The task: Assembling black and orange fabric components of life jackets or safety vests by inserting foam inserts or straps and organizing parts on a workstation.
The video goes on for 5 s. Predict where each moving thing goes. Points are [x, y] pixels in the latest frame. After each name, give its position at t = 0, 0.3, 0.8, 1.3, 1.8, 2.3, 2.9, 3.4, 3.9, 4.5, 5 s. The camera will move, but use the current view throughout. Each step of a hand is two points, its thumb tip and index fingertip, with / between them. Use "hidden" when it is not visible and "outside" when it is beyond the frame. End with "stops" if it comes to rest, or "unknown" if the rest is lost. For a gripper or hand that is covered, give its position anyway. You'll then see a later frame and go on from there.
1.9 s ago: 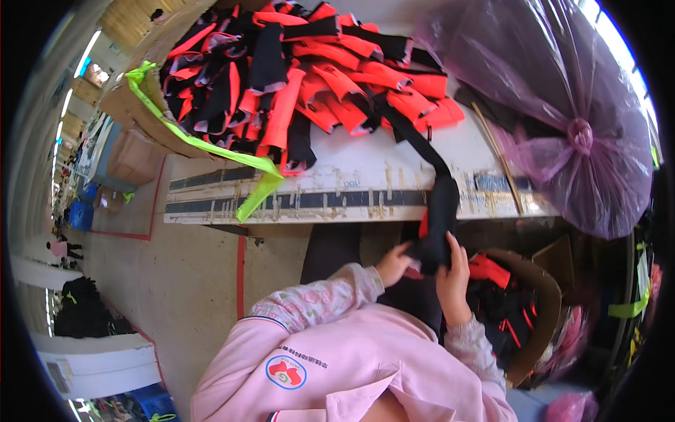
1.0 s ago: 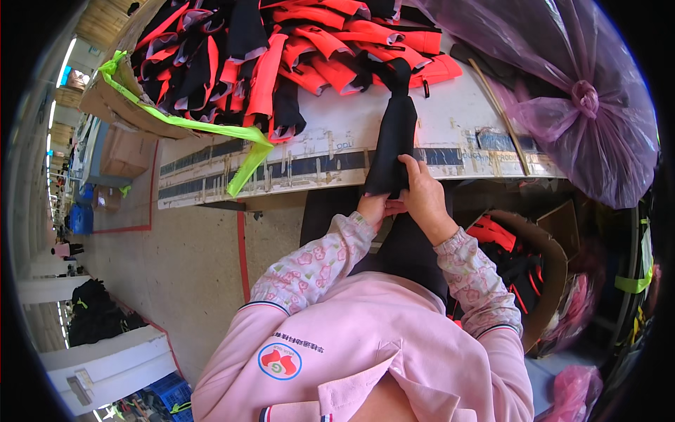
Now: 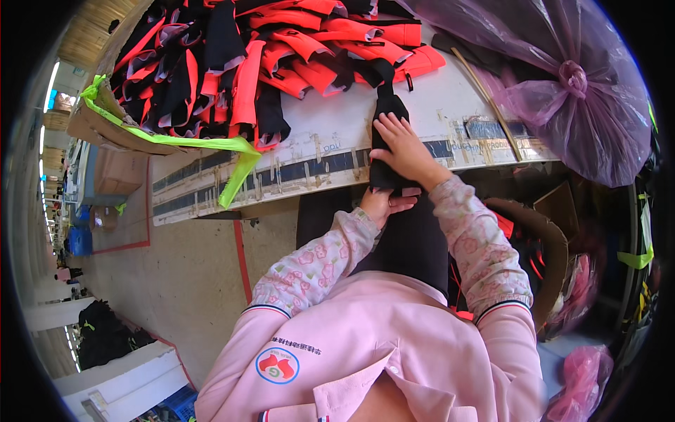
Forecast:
black and orange fabric sleeve with strap: [388, 137] [393, 145] [396, 148] [401, 147] [390, 148] [399, 147] [401, 148] [414, 150] [395, 139] [381, 140] [385, 137]
wooden stick: [489, 102] [486, 97] [474, 146] [442, 236] [409, 200] [427, 225] [409, 201] [418, 205] [420, 203] [476, 116] [476, 116]
dark grey foam insert: [464, 52] [464, 52] [464, 52] [464, 52] [464, 52] [464, 52] [464, 52] [464, 52] [464, 52] [464, 52] [483, 62]
left hand: [395, 182]/[405, 179] [396, 183]/[405, 178] [400, 182]/[411, 180] [405, 183]/[416, 184] [403, 185]/[414, 191] [408, 184]/[420, 188] [402, 186]/[411, 191] [409, 189]/[416, 190] [400, 180]/[407, 179] [393, 178]/[405, 176] [392, 174]/[396, 170]
right hand: [379, 148]/[386, 117] [502, 134]/[504, 123] [494, 205]/[491, 204] [465, 276]/[460, 280] [418, 204]/[412, 216] [436, 266]/[427, 275] [409, 214]/[402, 222] [416, 215]/[410, 222] [422, 225]/[420, 228] [511, 126]/[512, 122] [496, 69]/[498, 70]

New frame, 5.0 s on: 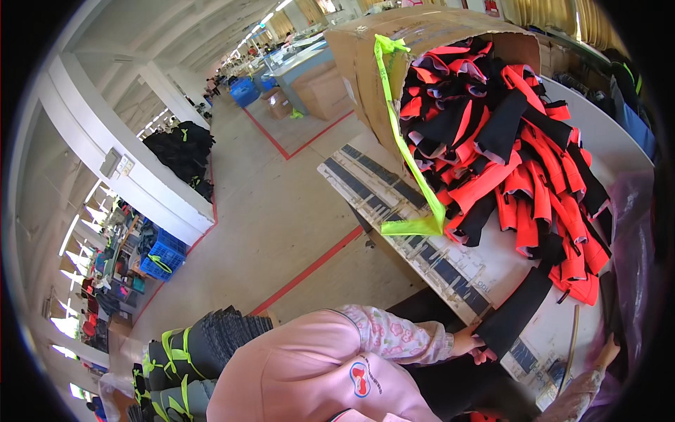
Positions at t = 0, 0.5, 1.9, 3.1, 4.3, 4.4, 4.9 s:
dark grey foam insert: [613, 320] [610, 339] hidden hidden hidden hidden hidden
left hand: [490, 341]/[495, 339] [492, 340]/[498, 340] [479, 353]/[491, 348] [479, 349]/[485, 348] [483, 340]/[485, 343] [482, 341]/[486, 342] [484, 328]/[483, 340]
right hand: [614, 331]/[614, 333] [612, 361]/[607, 366] [474, 368]/[486, 355] [475, 336]/[479, 328] [480, 351]/[495, 332] [476, 352]/[491, 334] [469, 352]/[489, 333]

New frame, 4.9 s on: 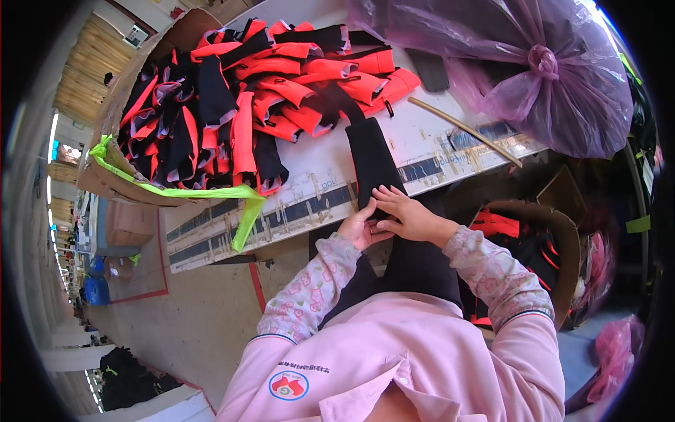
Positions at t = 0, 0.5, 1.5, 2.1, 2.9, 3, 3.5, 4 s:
black and orange fabric sleeve with strap: [374, 164] [370, 184] [566, 249] [500, 223] stops
black and orange fabric sleeve with strap: [393, 91] [393, 91] [394, 101] [447, 145] [401, 167] [398, 165] [380, 168] [377, 170]
left hand: [370, 200]/[385, 204] [382, 213]/[384, 215] [364, 144]/[354, 140] [388, 163]/[389, 152] [379, 170]/[367, 153] [386, 209]/[380, 190] [364, 213]/[376, 214] [379, 209]/[387, 209]
right hand: [383, 223]/[376, 197] [344, 158]/[351, 127] [615, 252]/[618, 243] [528, 207]/[525, 193] [411, 182]/[417, 160] [406, 177]/[412, 155] [394, 182]/[396, 158] [393, 187]/[389, 163]

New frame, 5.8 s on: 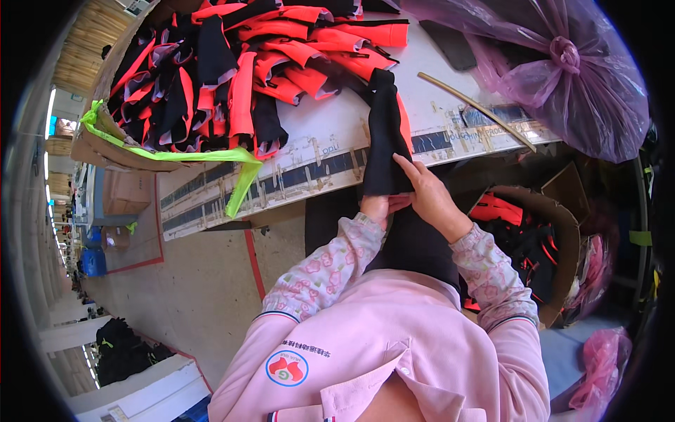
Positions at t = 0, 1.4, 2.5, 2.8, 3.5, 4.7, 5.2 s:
wooden stick: [479, 109] [479, 109] [446, 234] [433, 203] [438, 206] [421, 215] [415, 186]
black and orange fabric sleeve with strap: [387, 139] [394, 144] [404, 143] [405, 147] [397, 148] [416, 148] [336, 117]
left hand: [390, 176]/[399, 176] [399, 176]/[409, 178] [409, 180]/[421, 181] [415, 188]/[422, 187] [412, 186]/[420, 195] [416, 186]/[420, 185] [359, 155]/[368, 153]
right hand: [414, 189]/[404, 155] [424, 121]/[423, 97] [470, 269]/[464, 279] [437, 213]/[432, 227] [446, 214]/[444, 230] [423, 200]/[415, 207] [448, 215]/[448, 213]

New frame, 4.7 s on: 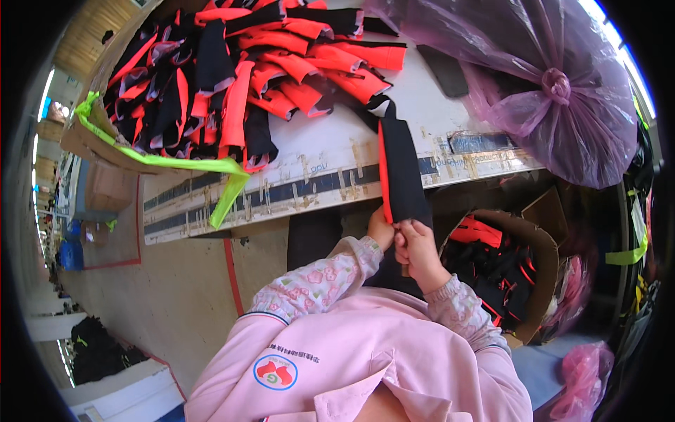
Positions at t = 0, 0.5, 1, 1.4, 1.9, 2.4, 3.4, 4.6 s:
wooden stick: [403, 237] [400, 209] [451, 100] [448, 108] stops
black and orange fabric sleeve with strap: [402, 172] [328, 137] [350, 155] [351, 157] [349, 154] [358, 154] [366, 143] [364, 162]
dark grey foam insert: [443, 71] [443, 71] [443, 71] [450, 73] [436, 139] [444, 136] [379, 214] hidden
left hand: [400, 209]/[404, 208] [347, 176]/[356, 174] [358, 195]/[368, 199] [360, 199]/[369, 205] [360, 194]/[369, 200] [366, 193]/[377, 196] [371, 182]/[387, 179] [386, 213]/[384, 202]
right hand: [406, 223]/[398, 229] [429, 239]/[430, 236] [464, 103]/[471, 95] [459, 89]/[468, 83] [479, 137]/[471, 125] [419, 166]/[427, 141] [409, 224]/[397, 198] [378, 222]/[378, 218]

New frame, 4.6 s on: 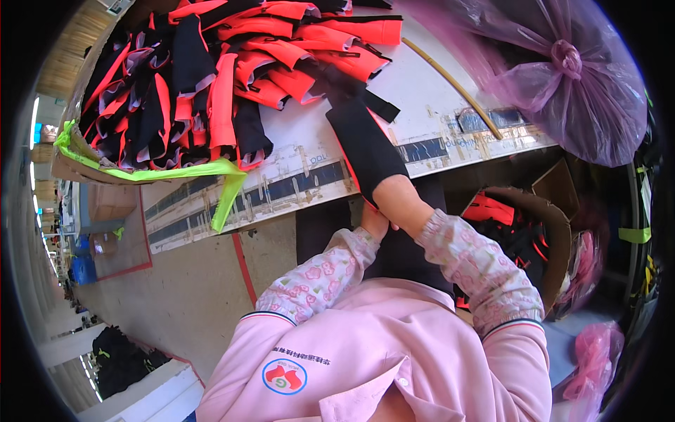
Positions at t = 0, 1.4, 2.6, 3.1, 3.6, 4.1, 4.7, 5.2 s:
black and orange fabric sleeve with strap: [366, 148] [356, 154] [357, 145] [357, 148] [365, 166] [377, 158] [418, 194] [566, 235]
left hand: [394, 199]/[391, 188] [382, 189]/[394, 195] [373, 184]/[380, 186] [379, 192]/[383, 190] [378, 196]/[376, 194] [389, 206]/[396, 211] [385, 180]/[393, 163] [361, 194]/[369, 190]
right hand: [387, 210]/[386, 206] [387, 208]/[369, 194] [378, 217]/[368, 178] [351, 179]/[348, 140] [339, 142]/[335, 107] [411, 209]/[403, 199] [451, 228]/[450, 208] [593, 261]/[597, 240]

